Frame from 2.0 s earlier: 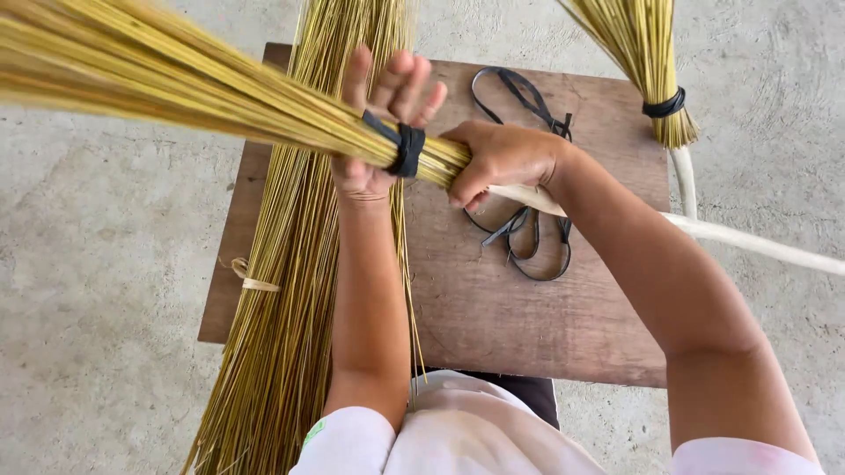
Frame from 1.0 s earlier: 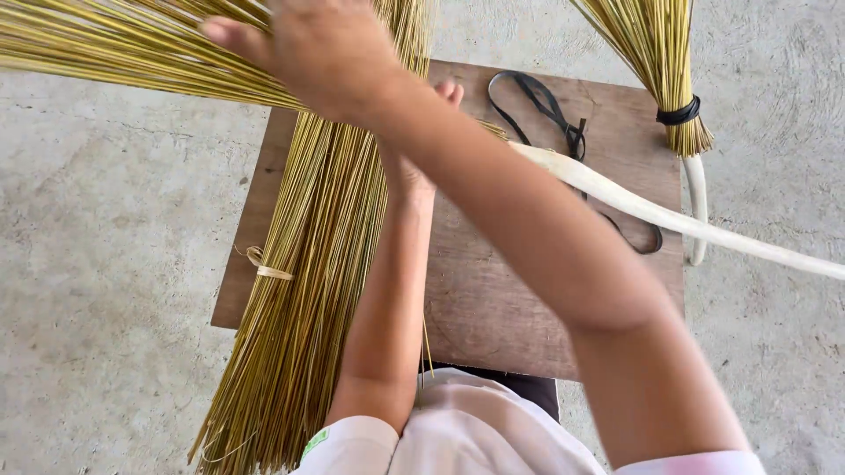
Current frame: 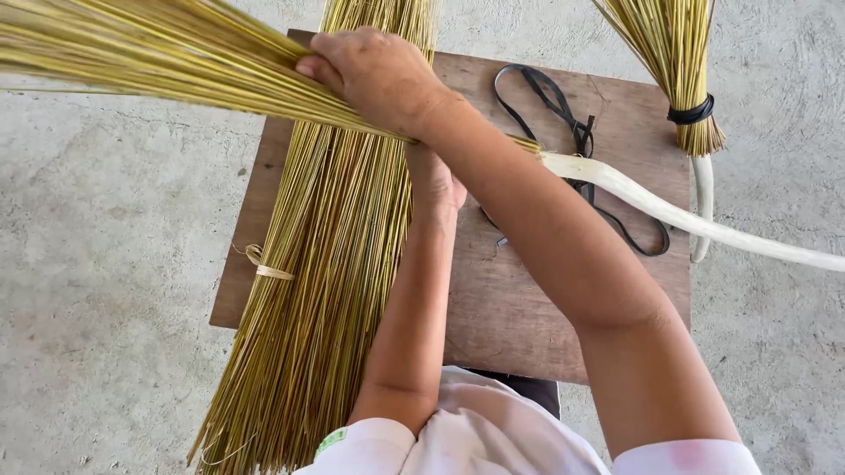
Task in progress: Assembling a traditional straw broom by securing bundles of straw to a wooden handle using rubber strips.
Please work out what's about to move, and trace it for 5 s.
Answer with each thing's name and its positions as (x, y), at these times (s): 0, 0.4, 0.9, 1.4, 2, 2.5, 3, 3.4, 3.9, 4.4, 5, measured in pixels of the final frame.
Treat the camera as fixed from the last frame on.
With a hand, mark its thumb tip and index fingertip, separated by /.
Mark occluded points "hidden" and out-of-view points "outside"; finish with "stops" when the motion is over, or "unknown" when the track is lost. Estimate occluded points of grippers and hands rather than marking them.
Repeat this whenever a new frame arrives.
straw broom with white wooden handle: (436, 123) (449, 127) (447, 132) (456, 117) (430, 135) (432, 107) (411, 130) (399, 122) (431, 139) (440, 114) (427, 128)
left hand: (442, 114)/(450, 104) (441, 92)/(432, 93) (430, 99)/(431, 99) (454, 100)/(412, 63) (409, 100)/(410, 103) (398, 105)/(408, 88) (379, 125)/(368, 57) (372, 83)/(369, 84) (423, 140)/(415, 59) (431, 80)/(423, 72) (416, 101)/(412, 94)
right hand: (306, 65)/(324, 55) (312, 106)/(326, 77) (316, 126)/(333, 106) (303, 100)/(318, 30) (316, 105)/(316, 94) (325, 78)/(346, 57) (458, 199)/(447, 122) (413, 143)/(433, 114) (460, 184)/(455, 176) (463, 158)/(460, 126) (507, 175)/(523, 122)

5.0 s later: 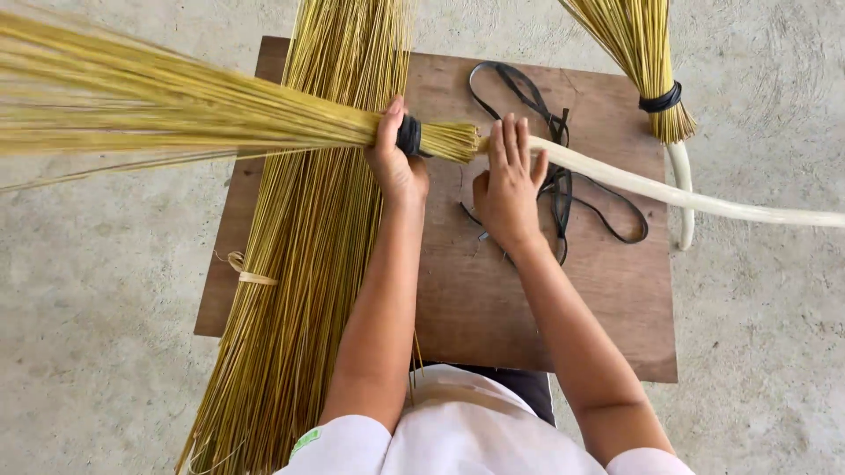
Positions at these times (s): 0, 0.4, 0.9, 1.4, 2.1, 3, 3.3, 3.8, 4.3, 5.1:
straw broom with white wooden handle: (408, 135) (416, 137) (409, 130) (407, 138) (408, 130) (393, 130) (393, 127) (384, 133) (387, 127) (456, 201)
left hand: (395, 109)/(392, 102) (407, 110)/(400, 111) (395, 100)/(391, 107) (396, 114)/(391, 114) (400, 126)/(391, 89) (377, 98)/(380, 103) (383, 96)/(387, 103) (371, 105)/(376, 113) (381, 111)/(368, 106) (437, 243)/(438, 192)
right hand: (490, 177)/(503, 124) (492, 172)/(487, 120) (489, 175)/(481, 116) (478, 151)/(473, 126) (473, 167)/(468, 118) (463, 166)/(459, 119) (459, 158)/(453, 117) (447, 163)/(445, 123) (450, 159)/(438, 108) (482, 244)/(468, 217)

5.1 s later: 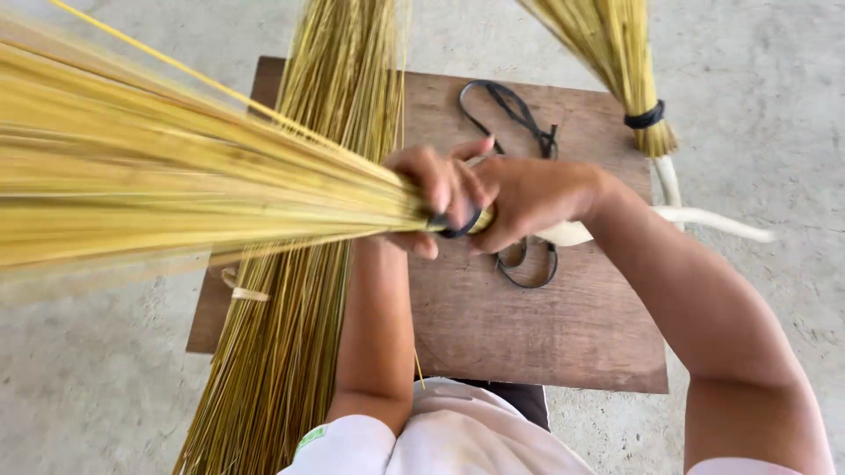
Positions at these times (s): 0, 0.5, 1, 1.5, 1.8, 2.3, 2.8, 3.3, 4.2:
straw broom with white wooden handle: (452, 215) (426, 143) (405, 133) (409, 129) (399, 148) (400, 142) (400, 139) (441, 147) (429, 143)
left hand: (433, 255)/(433, 206) (411, 119)/(404, 105) (388, 105)/(387, 101) (386, 97)/(369, 92) (383, 124)/(356, 102) (376, 112)/(370, 109) (376, 111)/(372, 107) (434, 131)/(398, 77) (422, 108)/(429, 118)
right hand: (478, 256)/(464, 230) (431, 168)/(446, 125) (412, 149)/(430, 123) (424, 143)/(433, 116) (440, 199)/(422, 146) (418, 164)/(432, 135) (418, 150)/(434, 134) (467, 198)/(449, 134) (451, 189)/(459, 120)

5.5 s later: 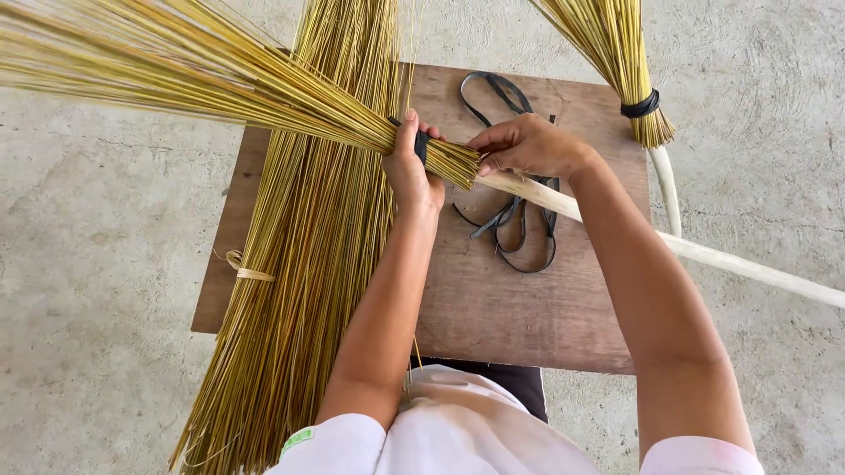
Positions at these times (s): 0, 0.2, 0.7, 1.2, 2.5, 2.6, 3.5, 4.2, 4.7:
straw broom with white wooden handle: (420, 148) (419, 150) (430, 143) (424, 153) (420, 158) (419, 158) (433, 148) (456, 169) (459, 162)
left hand: (410, 115)/(413, 123) (406, 119)/(410, 126) (423, 120)/(415, 101) (421, 131)/(416, 128) (416, 136)/(415, 137) (415, 136)/(414, 137) (433, 141)/(426, 119) (451, 173)/(435, 146) (459, 149)/(443, 130)
right hand: (478, 174)/(464, 148) (481, 169)/(467, 143) (493, 173)/(464, 128) (484, 176)/(485, 152) (471, 195)/(450, 140) (470, 195)/(450, 139) (499, 170)/(504, 146) (525, 236)/(506, 174) (483, 217)/(487, 185)

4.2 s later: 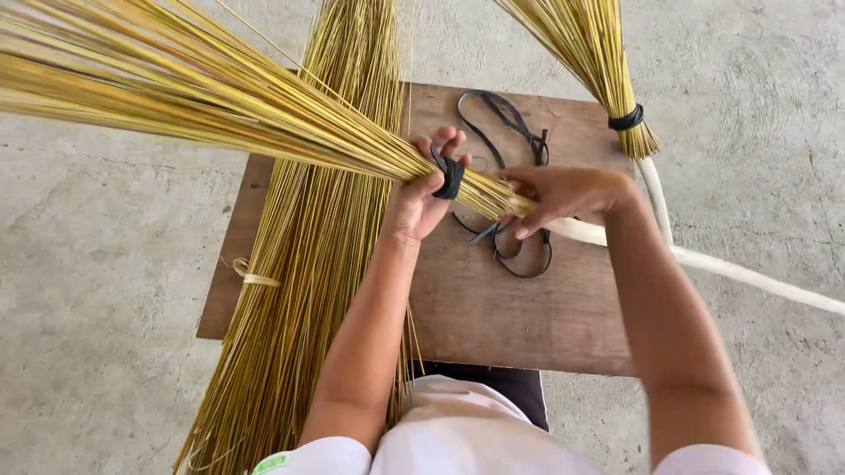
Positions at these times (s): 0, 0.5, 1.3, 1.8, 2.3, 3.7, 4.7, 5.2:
straw broom with white wooden handle: (448, 178) (450, 171) (473, 163) (600, 117) (640, 144) (609, 154) (619, 155) (623, 155)
left hand: (444, 179)/(428, 156) (451, 158)/(435, 141) (471, 148)/(453, 134) (622, 110)/(607, 64) (597, 64)/(551, 5) (537, 86)/(534, 60) (510, 92)/(497, 48) (557, 103)/(557, 88)
right hand: (514, 240)/(494, 185) (474, 222)/(476, 194) (488, 195)/(497, 159) (576, 150)/(592, 119) (613, 171)/(635, 155) (573, 181)/(621, 110) (585, 182)/(623, 104) (599, 178)/(621, 111)

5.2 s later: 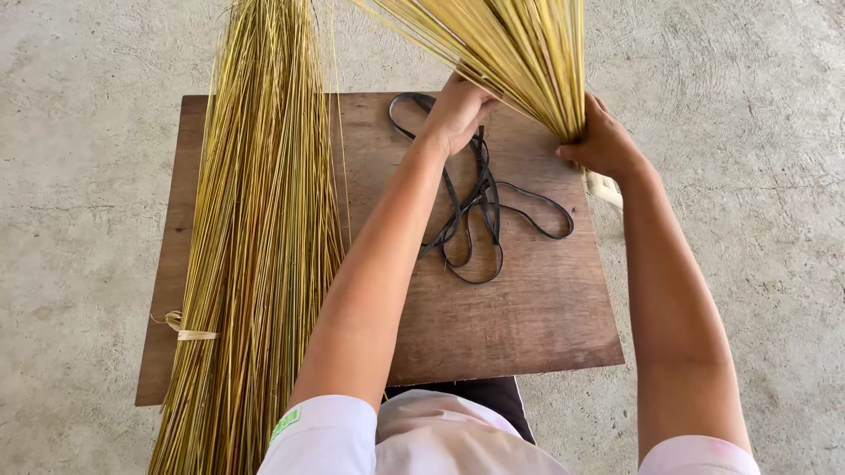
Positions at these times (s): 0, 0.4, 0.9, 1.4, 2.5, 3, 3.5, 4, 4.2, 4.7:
tangle of black rubber strips: (481, 193) (481, 193) (481, 193) (481, 193) (454, 187) (483, 184) stops
small bunch of loose straw: hidden hidden hidden hidden (344, 208) (347, 207) (364, 213) (353, 208) (348, 210) (323, 200)
left hand: (503, 80)/(503, 62) (493, 91)/(482, 62) (367, 152)/(340, 109) (360, 167)/(328, 132) (359, 190)/(327, 185) (356, 182)/(337, 185) (365, 183)/(354, 188) (357, 159)/(360, 175) (351, 148)/(358, 154) (295, 103)/(306, 105)
right hand: (556, 154)/(571, 81) (554, 160)/(579, 82) (557, 144)/(583, 86) (562, 172)/(628, 113) (435, 214)/(442, 202) (462, 210)/(477, 190) (373, 253)/(386, 249) (361, 224)/(363, 225) (352, 207)/(343, 226) (337, 235)/(317, 251)

